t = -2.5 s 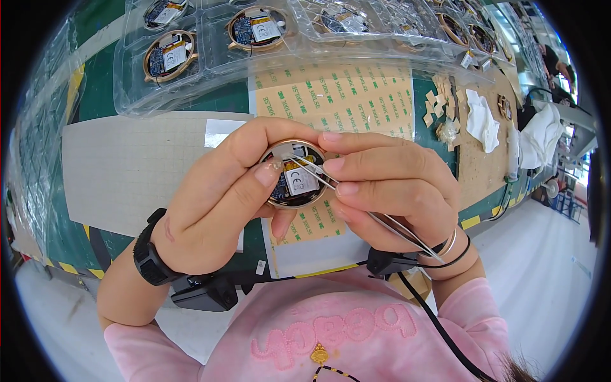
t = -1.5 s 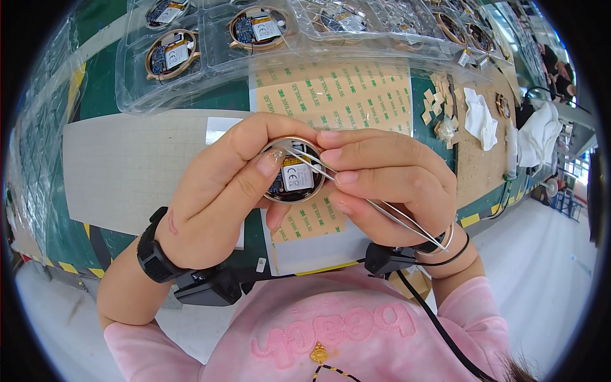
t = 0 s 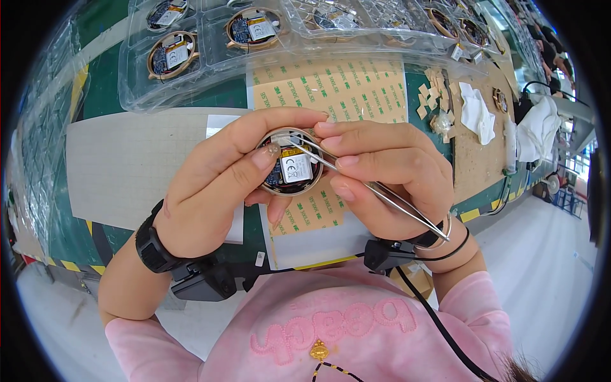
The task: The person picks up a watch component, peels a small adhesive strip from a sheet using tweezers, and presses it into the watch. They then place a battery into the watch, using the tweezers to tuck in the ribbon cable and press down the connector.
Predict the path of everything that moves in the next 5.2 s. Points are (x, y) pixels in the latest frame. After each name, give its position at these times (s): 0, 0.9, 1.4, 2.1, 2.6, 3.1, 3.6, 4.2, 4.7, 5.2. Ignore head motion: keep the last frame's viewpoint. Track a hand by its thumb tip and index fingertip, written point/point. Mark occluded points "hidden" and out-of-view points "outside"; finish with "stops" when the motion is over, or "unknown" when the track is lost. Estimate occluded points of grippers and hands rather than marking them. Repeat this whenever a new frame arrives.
metal tweezers: (370, 186) (394, 163) (355, 161) (351, 162) (344, 156) (325, 152) (325, 149) (330, 145) (319, 142) (323, 146)
gold watch case with battery: (289, 162) (274, 136) (152, 22) outside outside hidden hidden outside outside outside
clear plastic tray of watches: (391, 19) (391, 19) (391, 19) (391, 19) (391, 19) (391, 19) (391, 19) outside outside outside
left hand: (272, 147)/(306, 117) (257, 127)/(294, 82) (186, 47)/outside (328, 3)/outside outside outside outside outside (117, 11)/outside (126, 3)/outside
right hand: (335, 178)/(347, 165) (354, 143)/(367, 134) (316, 153)/(326, 141) (313, 153)/(319, 143) (310, 145)/(315, 136) (298, 153)/(304, 143) (294, 149)/(301, 136) (299, 144)/(302, 132) (289, 145)/(299, 131) (293, 146)/(300, 133)

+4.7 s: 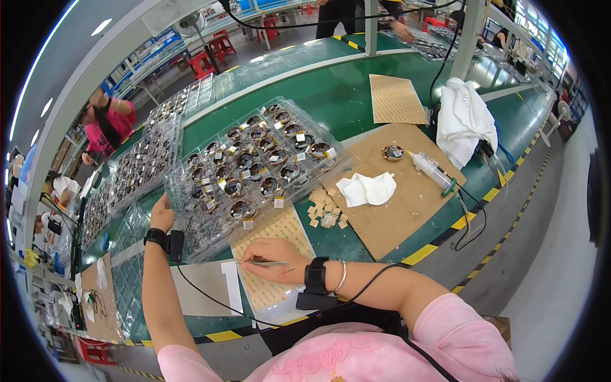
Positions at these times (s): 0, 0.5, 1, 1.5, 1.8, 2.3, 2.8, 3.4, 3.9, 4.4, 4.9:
metal tweezers: (262, 263) (262, 264) (262, 263) (264, 257) (266, 258) (274, 253) (270, 263) (270, 269) stops
left hand: (166, 209)/(165, 191) (170, 207)/(169, 186) (173, 208)/(169, 190) (182, 221)/(173, 207) (189, 226)/(176, 209) (193, 223)/(183, 206) (189, 227)/(178, 209) (188, 227)/(177, 209) (189, 227)/(178, 211) (189, 228)/(179, 213) (174, 210)/(172, 197)
right hand: (248, 267)/(250, 260) (247, 266)/(249, 261) (246, 266)/(248, 262) (246, 264)/(250, 259) (249, 265)/(251, 261) (258, 262)/(259, 257) (255, 271)/(255, 264) (255, 275)/(250, 269) stops

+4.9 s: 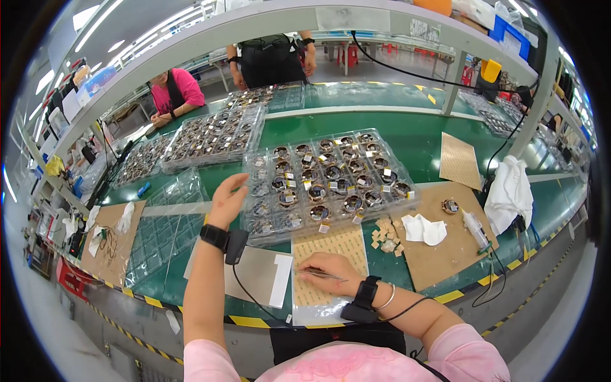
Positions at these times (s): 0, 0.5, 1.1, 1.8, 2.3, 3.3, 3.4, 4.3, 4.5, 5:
dark silver watch case: hidden hidden hidden (266, 210) (292, 223) (293, 228) (295, 230) (300, 232) (257, 184) hidden
left hand: (243, 189)/(245, 177) (270, 184)/(270, 180) (277, 182)/(269, 179) (270, 207)/(268, 197) (299, 235)/(293, 211) (303, 242)/(302, 216) (304, 244)/(303, 219) (310, 247)/(312, 225) (265, 193)/(263, 174) (240, 157)/(233, 155)

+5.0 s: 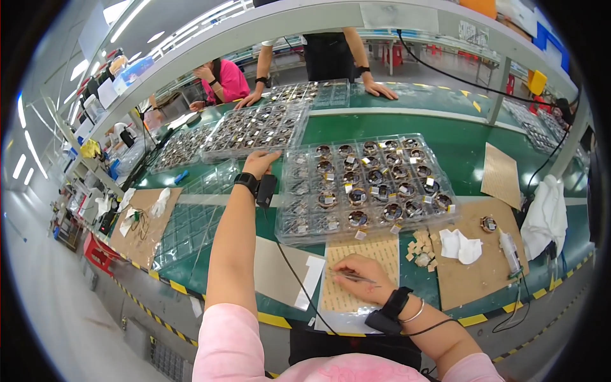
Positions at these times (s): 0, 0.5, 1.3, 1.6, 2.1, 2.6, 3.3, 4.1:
metal tweezers: (353, 277) (352, 281) (380, 261) (378, 260) (370, 266) stops
dark silver watch case: hidden hidden (309, 217) (329, 245) (332, 250) (334, 249) (334, 256) (333, 259)
left hand: (278, 154)/(272, 151) (282, 153)/(271, 146) (328, 225)/(312, 205) (342, 254)/(333, 228) (342, 260)/(339, 235) (341, 261)/(344, 237) (341, 269)/(347, 248) (336, 275)/(345, 254)
right hand: (338, 278)/(339, 269) (336, 282)/(334, 273) (356, 259)/(359, 249) (359, 257)/(360, 247) (352, 264)/(353, 254) (353, 262)/(354, 253) (351, 264)/(352, 257) (351, 266)/(350, 260)

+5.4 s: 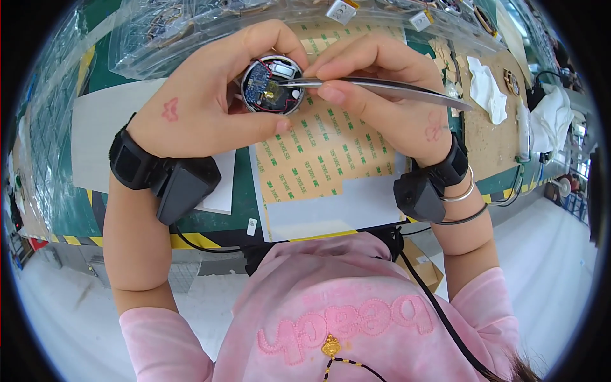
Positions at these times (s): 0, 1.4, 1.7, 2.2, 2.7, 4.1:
metal tweezers: (377, 86) (377, 84) (374, 79) (367, 75) (380, 91) (376, 117)
dark silver watch case: (273, 85) (264, 91) (265, 93) (259, 90) (276, 64) (274, 64)
left hand: (283, 134)/(300, 69) (269, 136)/(293, 75) (267, 135)/(291, 74) (254, 133)/(291, 72) (305, 103)/(294, 32) (283, 96)/(275, 23)
right hand: (324, 93)/(320, 76) (328, 88)/(328, 77) (320, 87)/(320, 77) (309, 100)/(312, 87) (327, 79)/(334, 54) (326, 98)/(336, 85)

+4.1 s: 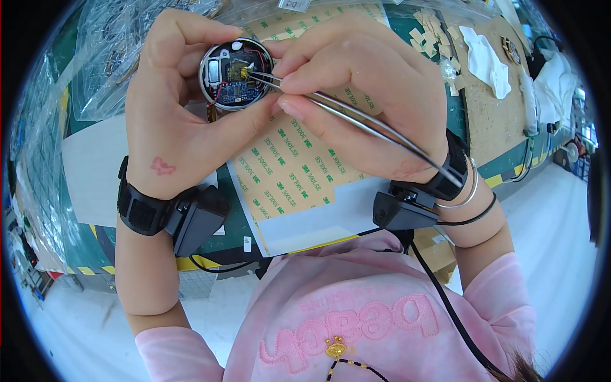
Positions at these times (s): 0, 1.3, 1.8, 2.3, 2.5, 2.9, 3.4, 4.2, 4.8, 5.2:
metal tweezers: (358, 117) (323, 122) (330, 122) (348, 134) (352, 138) (362, 142) (353, 150) (365, 139) (362, 143) (364, 156)
dark silver watch case: (236, 74) (232, 72) (226, 67) (225, 69) (225, 80) (231, 85) (234, 86) (233, 89) (233, 87) (238, 87)
left hand: (255, 106)/(226, 30) (264, 91)/(248, 37) (266, 85)/(256, 40) (270, 92)/(247, 34) (265, 91)/(246, 37) (270, 99)/(256, 40) (270, 100)/(260, 42) (281, 103)/(256, 41) (272, 103)/(257, 38) (288, 107)/(264, 43)
right hand: (298, 102)/(303, 88) (275, 99)/(274, 80) (275, 102)/(271, 84) (280, 106)/(277, 93) (279, 111)/(276, 94) (290, 117)/(289, 101) (287, 117)/(285, 99) (289, 118)/(287, 97) (293, 120)/(291, 100) (291, 120)/(290, 101)

